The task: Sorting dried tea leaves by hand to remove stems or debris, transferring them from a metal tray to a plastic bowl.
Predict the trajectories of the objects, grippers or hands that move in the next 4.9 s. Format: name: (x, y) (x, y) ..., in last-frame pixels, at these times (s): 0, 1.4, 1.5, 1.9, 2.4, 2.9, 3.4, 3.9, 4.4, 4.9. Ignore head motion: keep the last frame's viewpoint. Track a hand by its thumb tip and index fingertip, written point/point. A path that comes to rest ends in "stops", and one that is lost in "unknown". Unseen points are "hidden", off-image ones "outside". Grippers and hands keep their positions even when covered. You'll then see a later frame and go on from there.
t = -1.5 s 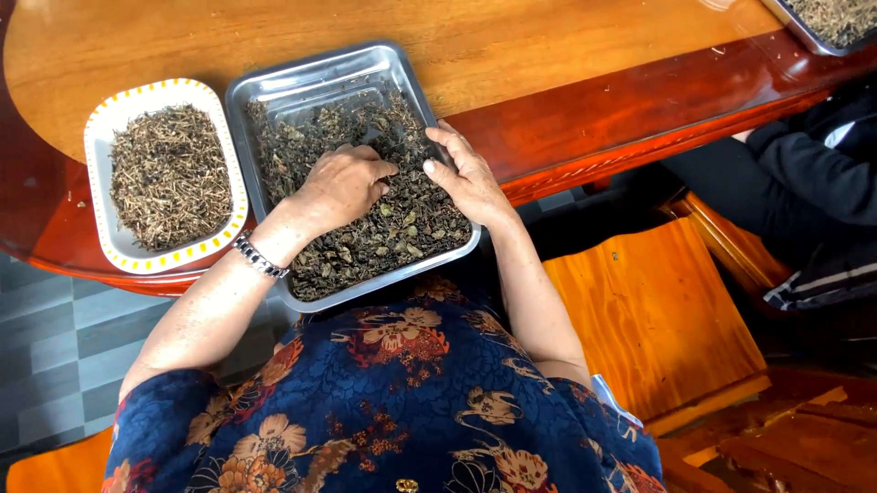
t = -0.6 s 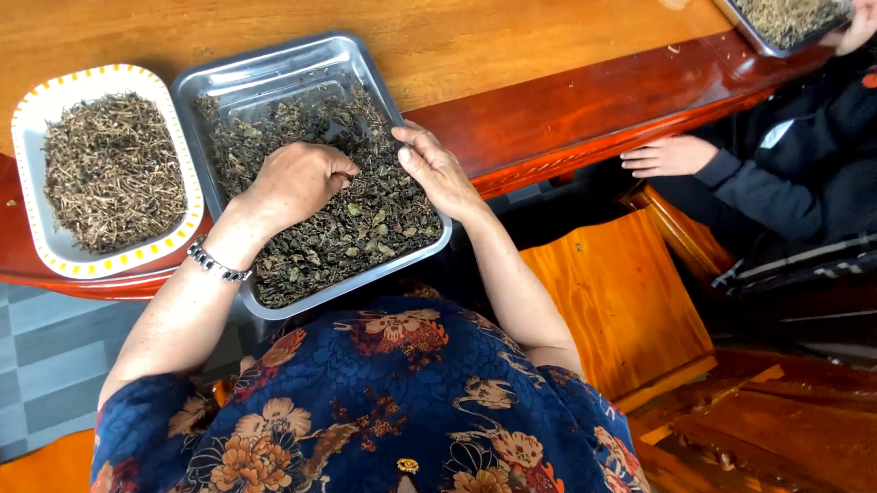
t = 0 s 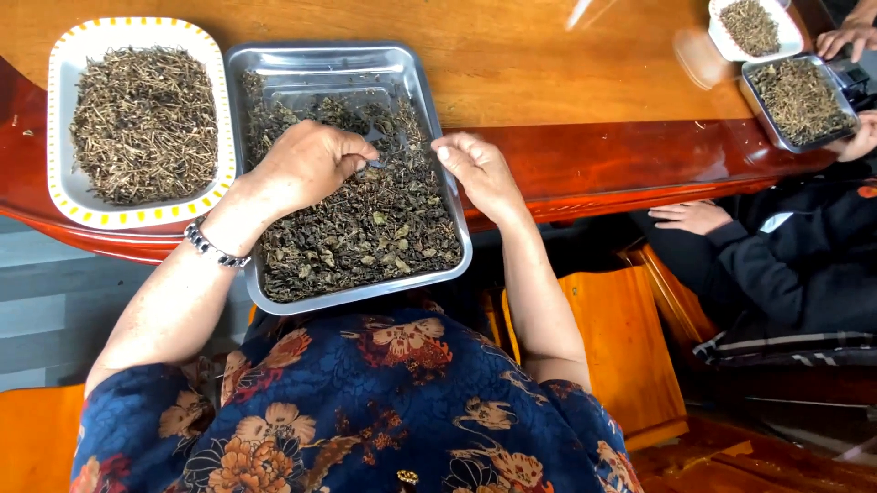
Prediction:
left hand: (361, 162)/(375, 167) (342, 137)/(352, 130) (341, 133)/(352, 125) (335, 133)/(354, 119) (345, 138)/(361, 123) (337, 128)/(358, 118) (342, 125)/(358, 117) (347, 120)/(356, 120) (350, 117)/(357, 124) (350, 122)/(354, 128)
right hand: (438, 152)/(430, 144) (377, 148)/(370, 152) (376, 150)/(372, 152) (369, 169)/(370, 173) (372, 165)/(380, 169) (390, 125)/(388, 123) (371, 181)/(358, 161) (388, 147)/(374, 140) (357, 169)/(352, 154) (379, 160)/(384, 169)

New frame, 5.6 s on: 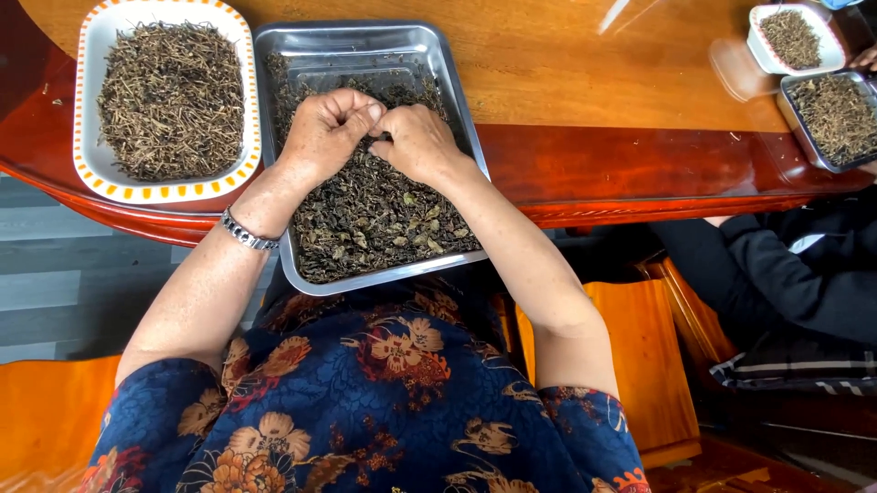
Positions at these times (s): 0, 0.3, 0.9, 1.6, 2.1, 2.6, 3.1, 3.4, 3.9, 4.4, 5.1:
left hand: (379, 112)/(384, 118) (379, 111)/(381, 121) (378, 111)/(379, 124) (387, 126)/(390, 125) (386, 139)/(391, 134) (390, 167)/(392, 167) (369, 147)/(373, 147) (363, 153)/(368, 147) (365, 153)/(371, 145) (351, 129)/(356, 119) (349, 115)/(352, 111)
right hand: (368, 152)/(371, 141) (369, 147)/(368, 151) (385, 151)/(379, 161) (418, 119)/(418, 116) (424, 120)/(421, 115) (437, 138)/(426, 130) (393, 208)/(380, 206) (384, 220)/(376, 213) (386, 192)/(379, 193) (375, 158)/(376, 138) (386, 142)/(373, 126)

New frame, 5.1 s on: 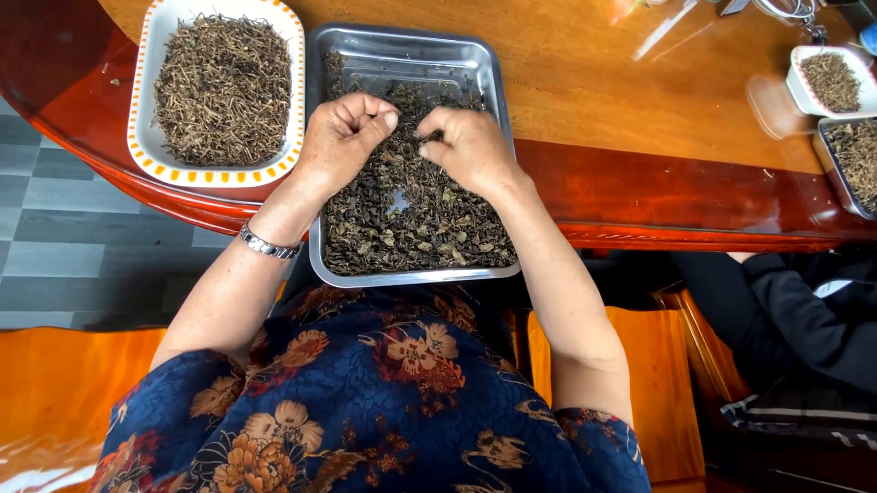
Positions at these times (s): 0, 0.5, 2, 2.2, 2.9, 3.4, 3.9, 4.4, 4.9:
left hand: (395, 117)/(397, 114) (398, 121)/(399, 121) (397, 126)/(398, 125) (398, 129)/(399, 128) (402, 145)/(405, 138) (393, 164)/(392, 169) (391, 134)/(389, 135) (363, 99)/(362, 123) (381, 131)/(386, 121)
right hand: (426, 147)/(416, 130) (443, 162)/(436, 142) (408, 161)/(404, 167) (423, 143)/(420, 152) (458, 118)/(450, 118) (447, 137)/(446, 134) (412, 168)/(405, 157) (423, 137)/(426, 147) (455, 152)/(454, 137)

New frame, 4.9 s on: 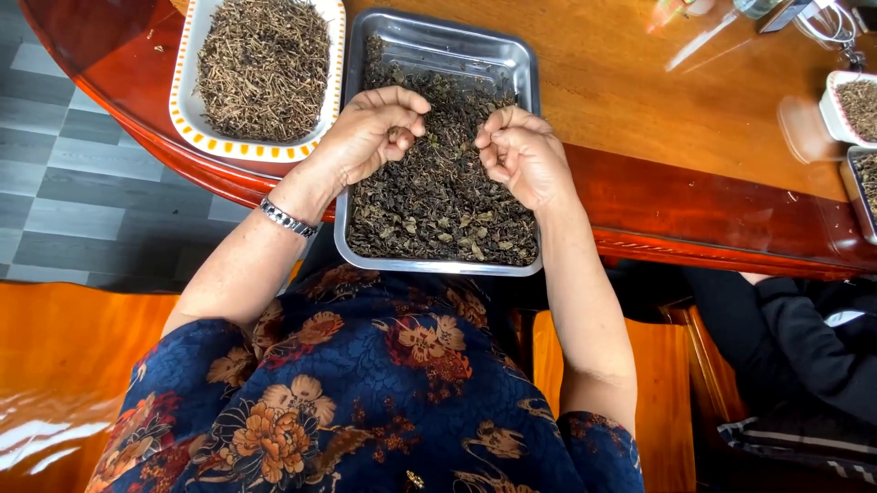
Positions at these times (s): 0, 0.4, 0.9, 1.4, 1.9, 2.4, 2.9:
small bunch of dried tea stems: hidden hidden hidden (465, 152) (441, 180) (277, 39) hidden
left hand: (419, 118)/(425, 109) (419, 114)/(429, 104) (412, 102)/(421, 92) (435, 121)/(467, 136) (415, 124)/(449, 140) outside (209, 312)/(244, 324)
right hand: (490, 145)/(492, 131) (508, 146)/(512, 175) (460, 152)/(443, 142) (474, 109)/(458, 97) (421, 187)/(433, 127) (546, 199)/(562, 159) (591, 339)/(568, 320)

